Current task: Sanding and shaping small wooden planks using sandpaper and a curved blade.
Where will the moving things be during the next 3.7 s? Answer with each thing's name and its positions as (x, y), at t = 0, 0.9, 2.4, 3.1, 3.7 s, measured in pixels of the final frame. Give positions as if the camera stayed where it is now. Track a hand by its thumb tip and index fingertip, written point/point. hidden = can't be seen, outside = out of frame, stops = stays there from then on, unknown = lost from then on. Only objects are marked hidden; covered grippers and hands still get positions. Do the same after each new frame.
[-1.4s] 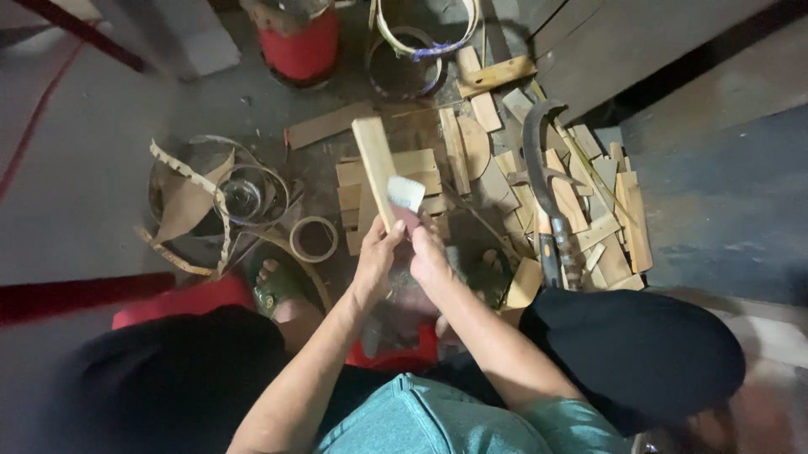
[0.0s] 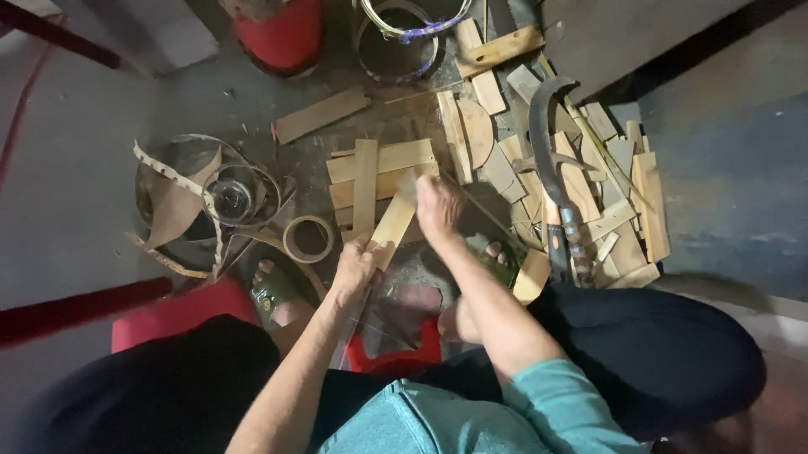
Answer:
pale wooden plank: (395, 219) (396, 216) (401, 220) (401, 237) (401, 237)
pale wooden plank: (365, 185) (365, 185) (365, 185) (390, 194) (424, 203)
piece of sandpaper: (412, 187) (419, 183) (430, 178) (402, 185) (477, 167)
left hand: (385, 243)/(387, 241) (400, 244)/(386, 210) (383, 242)/(381, 234) (380, 211)/(384, 205) (394, 226)/(397, 223)
right hand: (416, 188)/(417, 190) (431, 179)/(431, 176) (439, 178)/(440, 173) (416, 179)/(416, 176) (488, 164)/(489, 166)

